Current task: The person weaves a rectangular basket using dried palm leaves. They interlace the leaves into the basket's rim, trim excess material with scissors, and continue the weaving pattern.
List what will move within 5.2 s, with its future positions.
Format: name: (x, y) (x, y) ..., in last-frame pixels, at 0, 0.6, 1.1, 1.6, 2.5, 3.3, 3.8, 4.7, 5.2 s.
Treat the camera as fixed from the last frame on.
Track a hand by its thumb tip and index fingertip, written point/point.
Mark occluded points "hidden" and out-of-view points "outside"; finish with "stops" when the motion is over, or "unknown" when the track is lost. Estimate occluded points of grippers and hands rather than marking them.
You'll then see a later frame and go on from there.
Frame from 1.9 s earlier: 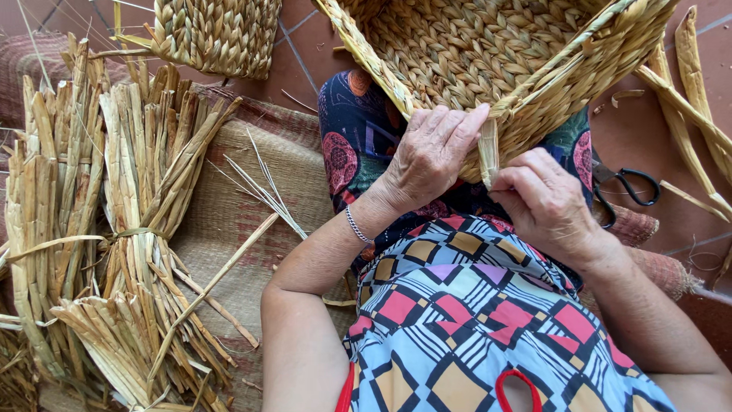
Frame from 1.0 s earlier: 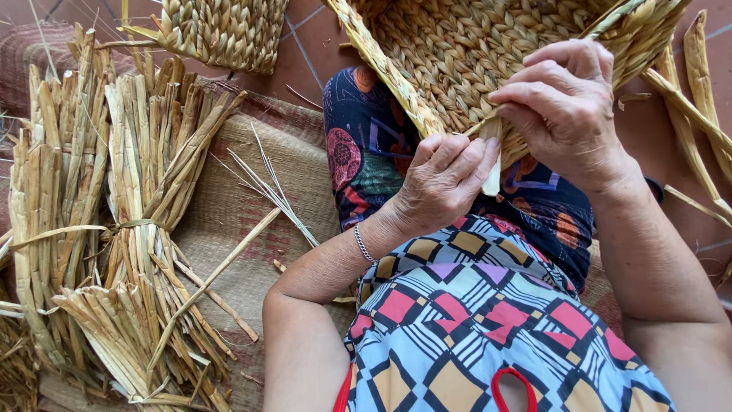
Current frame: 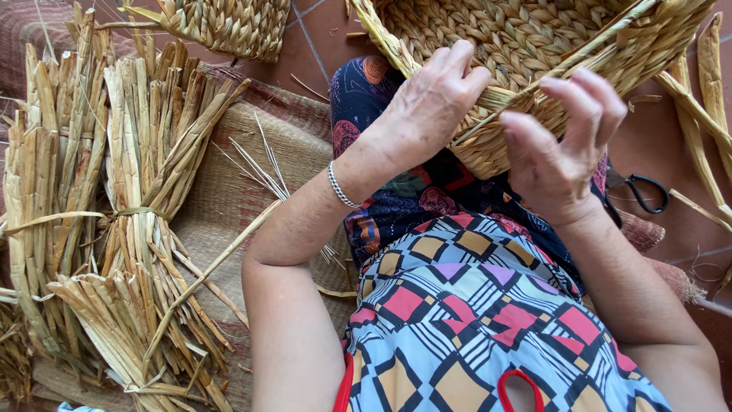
short pale leaf strip: (494, 97) (501, 97) (500, 102) (501, 104) (490, 150) (488, 116) stops
left hand: (461, 93)/(474, 80) (485, 95)/(503, 71) (494, 112)/(502, 95) (486, 116)/(504, 100) (472, 146)/(493, 110) (472, 105)/(486, 95) (469, 126)/(480, 112) (464, 124)/(464, 120) (472, 119)/(471, 117)
right hand: (499, 128)/(503, 111) (517, 137)/(503, 128) (499, 132)/(511, 127) (495, 134)/(514, 123) (489, 173)/(500, 170) (488, 149)/(486, 135) (488, 153)/(475, 141) (488, 150)/(481, 141) (490, 150)/(482, 138)

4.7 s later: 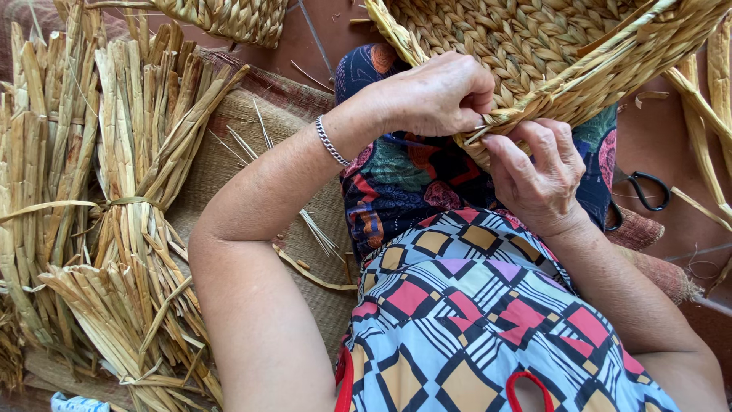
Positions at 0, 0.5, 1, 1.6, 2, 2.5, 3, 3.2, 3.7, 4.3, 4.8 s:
rectangular woven basket: (540, 48) (540, 49) (537, 51) (537, 51) (535, 52) (536, 53) (534, 54) (539, 55) (524, 46) (527, 47) (497, 18)
short pale leaf strip: (501, 117) (501, 114) (499, 114) (499, 119) (497, 122) (493, 124) (488, 144) hidden hidden hidden hidden
left hand: (474, 117)/(474, 113) (483, 113)/(480, 110) (480, 109)/(478, 106) (482, 124)/(472, 127) (474, 128)/(471, 119) (484, 132)/(475, 130) (477, 152)/(482, 126) (489, 135)/(507, 101) (489, 135)/(495, 111) (500, 122)/(490, 128) (469, 108)/(456, 123)
right hand: (498, 145)/(493, 135) (500, 145)/(494, 132) (494, 145)/(487, 132) (496, 146)/(487, 137) (491, 142)/(499, 136) (484, 139)/(494, 142) (487, 160)/(491, 161) (479, 178)/(482, 177) (622, 112)/(645, 91) (624, 103)/(652, 80) (602, 181)/(603, 173)

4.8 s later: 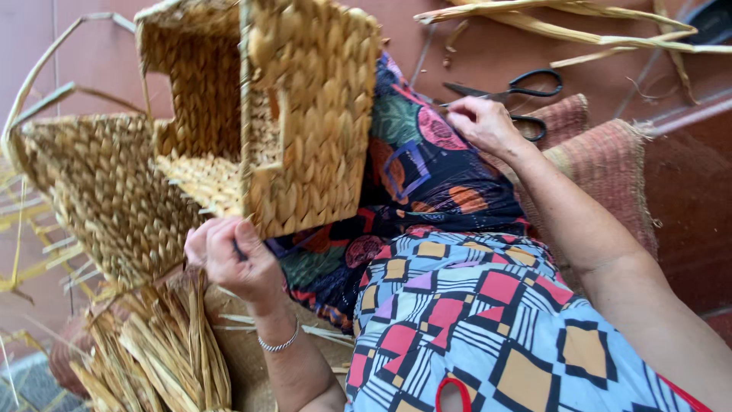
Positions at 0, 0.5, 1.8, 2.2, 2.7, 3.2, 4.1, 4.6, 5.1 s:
rectangular woven basket: (261, 114) (247, 132) (253, 109) (265, 115) stops
long dried leaf stalk: (515, 6) (515, 6) (476, 67) (432, 159) (444, 191) (441, 194) (441, 182) (447, 188) (453, 184)
left hand: (245, 217)/(250, 229) (233, 241)/(237, 238) (378, 182)/(349, 139) (364, 126)/(378, 100) (350, 124)/(368, 111) (349, 132)/(355, 110) (387, 145)/(376, 121) (403, 145)/(396, 142) (391, 140)/(387, 131)
right hand: (450, 118)/(450, 109) (594, 90)/(597, 85) (481, 79)/(482, 60) (469, 88)/(466, 88) (503, 114)/(501, 100) (504, 97)/(498, 87) (392, 130)/(391, 117) (405, 132)/(408, 129) (419, 120)/(418, 122)

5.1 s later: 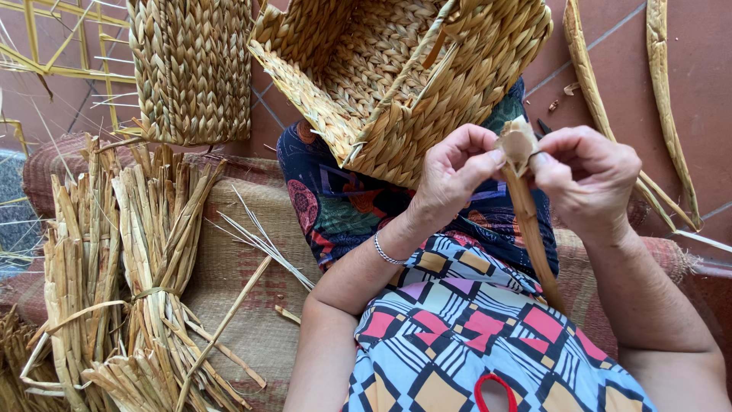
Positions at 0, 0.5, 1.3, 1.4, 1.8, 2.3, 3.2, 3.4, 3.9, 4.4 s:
long dried leaf stalk: (531, 229) (526, 228) (528, 114) (506, 103) (434, 71) (489, 143) (519, 181) (539, 141) (492, 183) (479, 184)
thin split leaf strip: hidden hidden (431, 129) (387, 129) (239, 169) (301, 202) (287, 204) (294, 208) (317, 205) (319, 198)
left hand: (499, 157)/(500, 148) (503, 164)/(505, 149) (386, 137)/(391, 128) (317, 142)/(325, 133) (98, 230)/(106, 221) (198, 209)/(170, 201) (449, 194)/(454, 183) (472, 176)/(479, 169) (475, 164)/(480, 170) (462, 153)/(466, 159)
right hand: (541, 154)/(537, 156) (526, 169)/(532, 145) (639, 73)/(625, 83) (605, 77)/(597, 83) (488, 126)/(492, 117) (517, 145)/(524, 127) (452, 208)/(454, 199) (503, 197)/(511, 193) (570, 169)/(570, 161) (574, 175)/(580, 168)

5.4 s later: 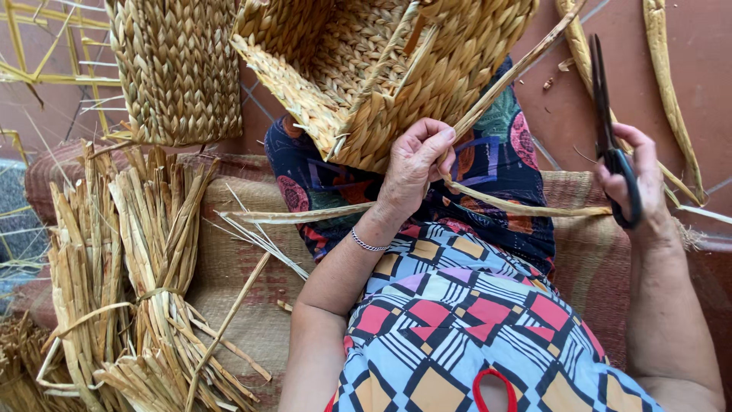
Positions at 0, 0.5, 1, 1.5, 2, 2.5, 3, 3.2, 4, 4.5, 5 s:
rectangular woven basket: (380, 63) (380, 63) (380, 63) (380, 63) (380, 63) (380, 63) (380, 63) (384, 57) (379, 54) (383, 51) (397, 45)
black-handled scissors: (610, 149) (583, 158) (582, 103) (501, 121) stops
long dried leaf stalk: (469, 183) (474, 181) (485, 157) (465, 137) (496, 85) (422, 142) (445, 136) (494, 101) (460, 78) (451, 82) (455, 88)
thin split leaf strip: (300, 216) (308, 212) (302, 216) (295, 215) (294, 220) (244, 226) stops
left hand: (449, 133)/(449, 138) (470, 134)/(468, 140) (457, 135)/(466, 120) (447, 134)/(446, 119) (357, 189)/(356, 187) (343, 196)/(324, 157) (371, 159)/(358, 143) (355, 124)/(339, 104) (357, 133)/(342, 116) (348, 122)/(340, 120) (354, 116)/(349, 116)
right hand: (600, 170)/(615, 129) (580, 205)/(573, 139) (577, 131)/(597, 114) (482, 151)/(485, 128) (557, 75)/(553, 75) (433, 150)/(434, 144) (410, 146)/(414, 139) (415, 114)/(419, 106) (385, 105)/(397, 96) (377, 117)/(379, 106) (376, 115)/(388, 113)

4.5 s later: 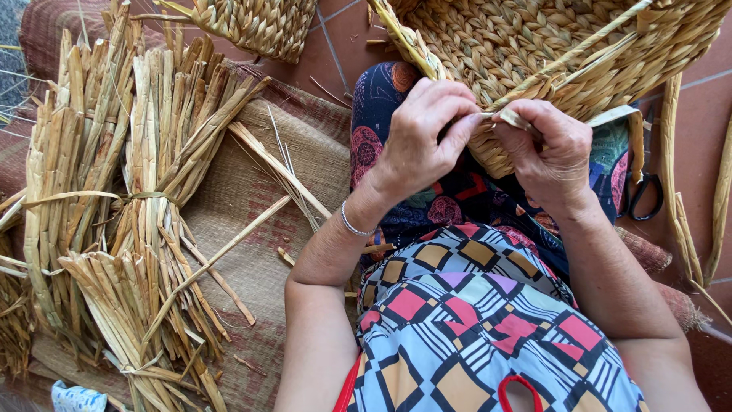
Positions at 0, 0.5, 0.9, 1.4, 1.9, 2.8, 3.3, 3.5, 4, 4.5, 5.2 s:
long dried leaf stalk: (600, 118) (599, 125) (597, 124) (602, 126) (626, 120) (622, 115) (628, 108) (632, 106) (625, 112) (589, 138) (595, 168)
left hand: (477, 116)/(471, 111) (480, 111)/(473, 109) (468, 109)/(477, 106) (475, 110)/(481, 106) (495, 124)/(500, 95) (499, 124)/(508, 107) (512, 94)/(521, 87) (500, 93)/(500, 92) (511, 95)/(519, 87) (482, 100)/(482, 97) (484, 128)/(492, 124)
right hand: (495, 121)/(505, 111) (494, 118)/(509, 122) (495, 116)/(515, 119) (493, 128)/(510, 119) (563, 132)/(561, 123) (523, 109)/(534, 133) (511, 115)/(529, 122) (522, 122)/(531, 124) (524, 110)/(534, 124) (532, 128)/(544, 133) (511, 160)/(540, 162)

